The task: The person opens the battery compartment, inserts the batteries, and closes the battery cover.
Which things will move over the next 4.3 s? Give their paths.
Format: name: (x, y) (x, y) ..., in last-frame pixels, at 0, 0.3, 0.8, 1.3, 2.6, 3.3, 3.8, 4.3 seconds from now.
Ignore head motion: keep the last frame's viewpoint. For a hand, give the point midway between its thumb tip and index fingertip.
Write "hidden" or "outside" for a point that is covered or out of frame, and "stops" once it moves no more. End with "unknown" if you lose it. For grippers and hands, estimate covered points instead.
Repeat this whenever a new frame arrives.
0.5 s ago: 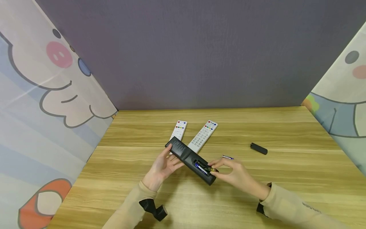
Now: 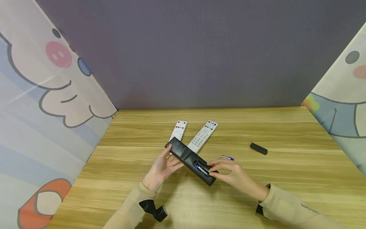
right hand: (211, 177) (211, 172) (209, 170) (210, 169) (210, 170) (221, 164) (234, 153) (248, 147)

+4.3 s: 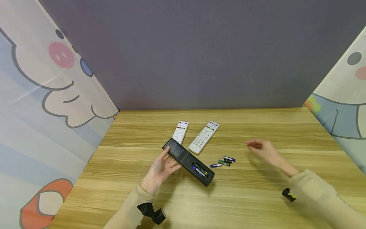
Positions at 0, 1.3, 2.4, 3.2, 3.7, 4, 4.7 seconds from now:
black battery cover: hidden (258, 147) (257, 147) (247, 150) (240, 153) (235, 155) (223, 160)
right hand: (250, 147) (257, 148) (256, 148) (247, 147) (240, 150) (234, 153) (222, 158)

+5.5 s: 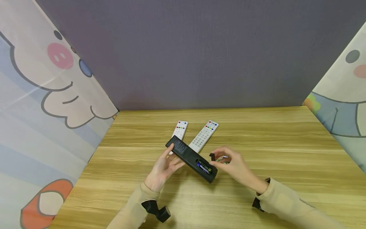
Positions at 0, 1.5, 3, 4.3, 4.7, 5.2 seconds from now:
black battery cover: (213, 160) (206, 163) (206, 170) (208, 173) (208, 175) hidden
left hand: (173, 146) (176, 145) (174, 145) (177, 148) (180, 149) (183, 150)
right hand: (212, 161) (205, 166) (203, 176) (204, 176) (204, 178) (202, 179)

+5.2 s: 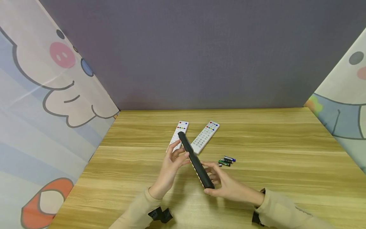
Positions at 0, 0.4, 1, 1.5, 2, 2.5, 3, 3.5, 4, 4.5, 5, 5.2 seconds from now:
black remote control: (196, 162) (195, 162) (185, 165) (172, 159) (158, 150) (151, 146) (148, 142) (146, 139) stops
left hand: (184, 150) (185, 150) (185, 150) (176, 147) (163, 140) (156, 135) (152, 133) stops
right hand: (203, 179) (201, 180) (212, 185) (228, 177) (239, 171) (247, 167) (250, 166) (250, 166) unknown

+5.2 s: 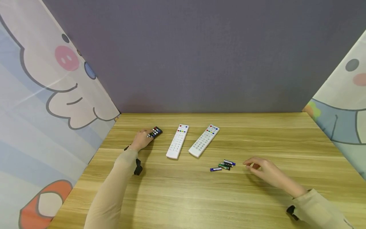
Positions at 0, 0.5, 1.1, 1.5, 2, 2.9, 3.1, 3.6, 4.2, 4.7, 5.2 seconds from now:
white remote control: (177, 141) (177, 141) (177, 141) (177, 141) (180, 143) (178, 143) (178, 143) (179, 143) (183, 141) (194, 142) hidden
left hand: (150, 135) (160, 130) (175, 132) (180, 134) (183, 137) (182, 138) (181, 137) (180, 136) (181, 135) (182, 134) (184, 136)
right hand: (248, 169) (246, 168) (245, 168) (244, 168) (244, 168) (244, 168) (244, 168) (243, 169) (241, 169) (236, 170) (229, 171)

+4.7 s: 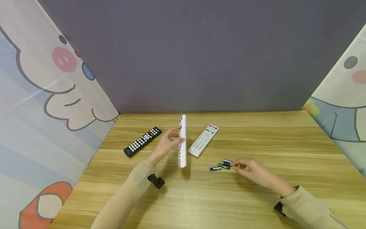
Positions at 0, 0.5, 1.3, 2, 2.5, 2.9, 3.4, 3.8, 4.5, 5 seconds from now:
white remote control: (182, 141) (187, 143) (190, 146) (192, 146) (194, 148) (196, 150) (196, 151) (196, 151) (195, 154) (195, 155)
left hand: (181, 134) (183, 136) (182, 139) (185, 141) (186, 143) (185, 144) (182, 146) (180, 147) stops
right hand: (235, 170) (228, 170) (215, 167) (207, 164) (207, 167) (210, 168) (212, 172) (211, 173) stops

